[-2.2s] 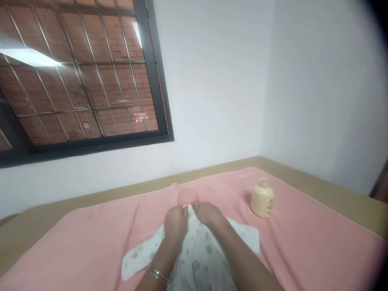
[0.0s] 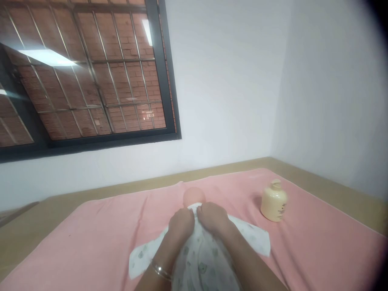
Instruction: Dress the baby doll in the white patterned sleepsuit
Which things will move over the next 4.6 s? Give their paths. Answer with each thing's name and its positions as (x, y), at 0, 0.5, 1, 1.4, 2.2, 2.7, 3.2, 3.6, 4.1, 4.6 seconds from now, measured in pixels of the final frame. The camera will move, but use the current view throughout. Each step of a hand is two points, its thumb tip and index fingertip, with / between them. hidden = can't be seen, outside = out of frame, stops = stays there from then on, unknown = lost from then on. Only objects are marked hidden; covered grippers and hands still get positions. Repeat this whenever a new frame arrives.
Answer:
left hand: (190, 212)/(189, 218) (191, 221)/(190, 220) (190, 223)/(191, 224) (189, 212)/(190, 220) stops

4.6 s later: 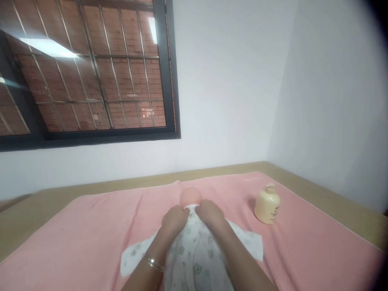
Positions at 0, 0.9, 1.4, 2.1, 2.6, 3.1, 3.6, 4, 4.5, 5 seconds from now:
right hand: (200, 208)/(200, 210) (200, 212)/(198, 213) (197, 209)/(198, 215) (198, 210)/(200, 217) (194, 210)/(198, 219) (194, 214)/(197, 222) (194, 213)/(197, 220) (198, 212)/(200, 218) (198, 212)/(200, 217) unknown

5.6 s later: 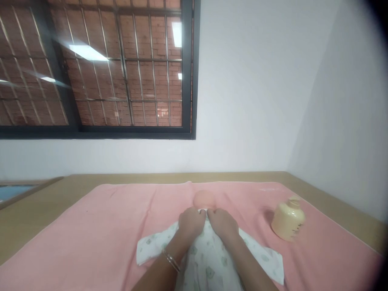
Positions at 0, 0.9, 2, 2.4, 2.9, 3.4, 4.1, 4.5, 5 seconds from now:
right hand: (212, 209)/(213, 219) (212, 209)/(213, 219) (211, 209)/(213, 219) (211, 209)/(212, 219) (212, 209)/(212, 220) (211, 208)/(212, 219) (211, 201)/(212, 216) (211, 206)/(214, 218) (210, 206)/(213, 217)

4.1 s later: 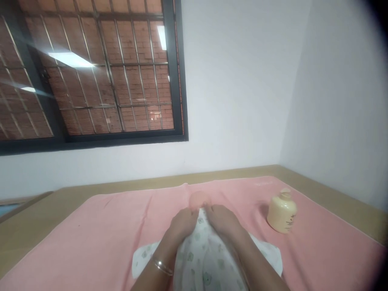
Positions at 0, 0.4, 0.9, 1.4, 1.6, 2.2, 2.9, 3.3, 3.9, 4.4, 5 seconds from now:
left hand: (198, 207)/(195, 218) (197, 214)/(196, 222) (198, 211)/(196, 222) (198, 212)/(196, 221) (198, 210)/(195, 219) (198, 214)/(195, 221) (199, 218)/(197, 225) (197, 216)/(195, 224) (195, 214)/(194, 221) (196, 219)/(195, 225) (196, 211)/(194, 219)
right hand: (205, 202)/(209, 217) (207, 207)/(211, 219) (206, 208)/(210, 218) (205, 206)/(210, 220) (204, 206)/(207, 220) (211, 217)/(210, 222) (211, 223)/(209, 223) (211, 222)/(210, 225) (208, 218)/(209, 223) (209, 214)/(209, 222) (208, 209)/(210, 219)

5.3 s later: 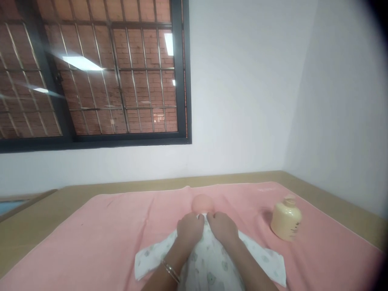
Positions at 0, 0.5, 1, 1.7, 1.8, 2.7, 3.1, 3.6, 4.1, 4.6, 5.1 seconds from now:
white patterned sleepsuit: (209, 259) (207, 260) (207, 260) (207, 260) (207, 259) (207, 258) (207, 259) (206, 256) (207, 254) (207, 250) (206, 248)
right hand: (211, 212)/(213, 223) (212, 209)/(213, 222) (212, 209)/(213, 223) (212, 209)/(213, 222) (212, 209)/(213, 223) (213, 208)/(213, 222) (212, 209)/(213, 222) (213, 218)/(212, 224) (216, 223)/(213, 226) (216, 224)/(213, 227) (212, 226)/(211, 229)

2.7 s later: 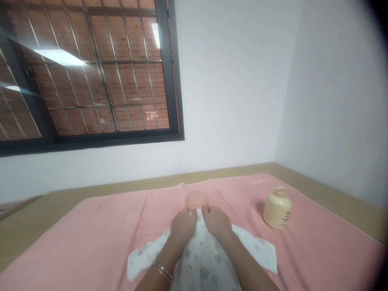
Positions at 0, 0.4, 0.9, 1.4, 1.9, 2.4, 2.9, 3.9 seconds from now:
white patterned sleepsuit: (201, 255) (201, 256) (200, 253) (200, 252) (200, 247) (199, 245) (199, 249) (204, 278)
right hand: (206, 205)/(206, 218) (205, 205)/(207, 218) (206, 215)/(206, 221) (209, 219)/(207, 223) (209, 220)/(207, 223) (205, 223)/(204, 226) (205, 220)/(204, 223) (206, 212)/(207, 221)

